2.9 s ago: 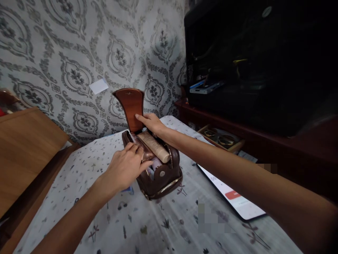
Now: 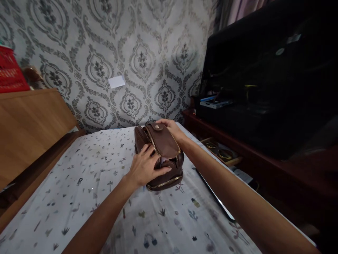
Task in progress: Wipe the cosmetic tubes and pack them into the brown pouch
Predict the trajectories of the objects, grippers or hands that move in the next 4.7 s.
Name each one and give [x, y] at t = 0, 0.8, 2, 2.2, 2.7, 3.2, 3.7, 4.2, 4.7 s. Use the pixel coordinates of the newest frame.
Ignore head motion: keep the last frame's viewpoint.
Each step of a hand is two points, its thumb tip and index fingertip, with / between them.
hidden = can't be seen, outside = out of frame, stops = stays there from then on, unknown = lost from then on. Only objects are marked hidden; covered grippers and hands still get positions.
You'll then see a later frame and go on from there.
blue cloth: hidden hidden [142, 152] [139, 154] [138, 154] [135, 151] [136, 149] [135, 150] [133, 149]
left hand: [169, 168]/[164, 151] [162, 164]/[160, 148] [137, 129]/[137, 128] [139, 130]/[140, 127] [139, 132]/[139, 128] [144, 129]/[141, 125] [142, 127]/[143, 127] [140, 127]/[140, 130] [139, 127]/[140, 131]
right hand: [155, 127]/[154, 127] [157, 162]/[165, 138] [150, 150]/[160, 132] [149, 149]/[159, 132] [155, 145]/[161, 129] [153, 144]/[159, 133] [154, 144]/[156, 130] [154, 144]/[157, 130] [154, 144]/[155, 134]

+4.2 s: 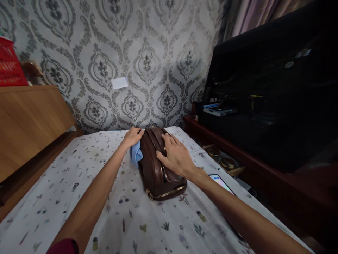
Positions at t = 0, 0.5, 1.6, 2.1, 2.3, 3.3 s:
blue cloth: [136, 155] [133, 154] [133, 160] [134, 169] [133, 200] [99, 175]
left hand: [143, 131]/[141, 133] [141, 130]/[142, 135] [143, 131]/[147, 130] [143, 135]/[143, 132] [156, 162]/[148, 151] [105, 165]/[105, 168]
right hand: [158, 150]/[161, 136] [158, 150]/[159, 140] [150, 151]/[157, 139] [151, 149]/[158, 137] [151, 149]/[158, 137] [148, 150]/[158, 137]

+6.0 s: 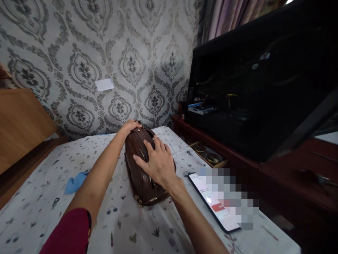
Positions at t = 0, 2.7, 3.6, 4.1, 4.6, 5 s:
left hand: [143, 126]/[138, 125] [144, 125]/[141, 129] [145, 124]/[142, 127] [133, 127]/[129, 130] [138, 128]/[133, 130] [146, 126]/[142, 129]
right hand: [135, 155]/[145, 141] [142, 149]/[148, 143] [147, 151]/[151, 140] [144, 155]/[148, 142] stops

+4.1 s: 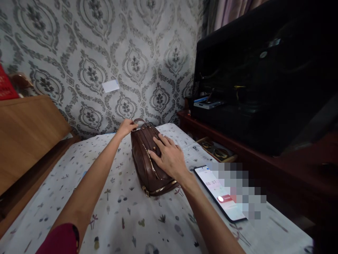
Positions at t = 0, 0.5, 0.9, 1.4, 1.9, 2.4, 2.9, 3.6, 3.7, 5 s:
left hand: [139, 125]/[135, 128] [143, 125]/[139, 128] [151, 123]/[147, 127] [146, 125]/[142, 127] unknown
right hand: [150, 150]/[153, 138] [150, 150]/[153, 138] [151, 150]/[153, 140] [152, 151]/[155, 140] [154, 152]/[157, 143] [163, 152]/[158, 150] [158, 152]/[158, 148] [148, 158]/[156, 144] [150, 157]/[156, 144] [152, 170]/[158, 155]

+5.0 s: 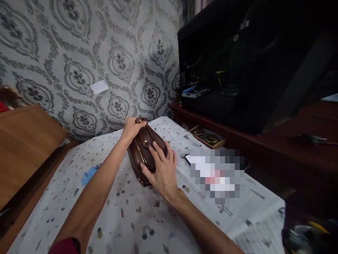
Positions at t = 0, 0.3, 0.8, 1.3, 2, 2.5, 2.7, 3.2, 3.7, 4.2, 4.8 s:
left hand: [146, 123]/[143, 127] [142, 128]/[138, 130] [133, 137]/[128, 143] [156, 165]/[160, 154] [154, 167]/[161, 157] [151, 168]/[157, 159] [151, 169]/[156, 162] [130, 144]/[126, 139] [135, 139]/[133, 136] [137, 144]/[135, 135] [136, 134]/[131, 142]
right hand: [143, 162]/[147, 147] [144, 161]/[146, 149] [144, 160]/[145, 149] [164, 149]/[163, 141] [163, 150]/[162, 143] [162, 149]/[163, 142] [161, 151]/[162, 141] [152, 155]/[159, 140] [142, 161]/[159, 139] stops

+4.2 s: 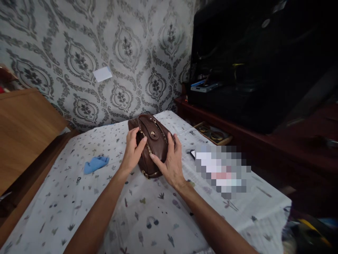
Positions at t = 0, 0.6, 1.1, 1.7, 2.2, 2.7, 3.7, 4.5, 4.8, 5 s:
left hand: [145, 136]/[142, 127] [145, 126]/[139, 134] [151, 117]/[152, 112] [156, 119]/[152, 124] [159, 122]/[155, 127] [160, 158]/[165, 155] [144, 132]/[140, 136] [159, 129]/[154, 129] [161, 124]/[156, 130] [161, 123]/[156, 129]
right hand: [151, 153]/[168, 132] [150, 153]/[168, 132] [167, 145]/[170, 132] [165, 145]/[163, 134] [165, 144]/[172, 132] [167, 144]/[171, 132] [148, 156]/[173, 132] [165, 145]/[171, 133] [161, 146]/[170, 133] [160, 146]/[170, 133]

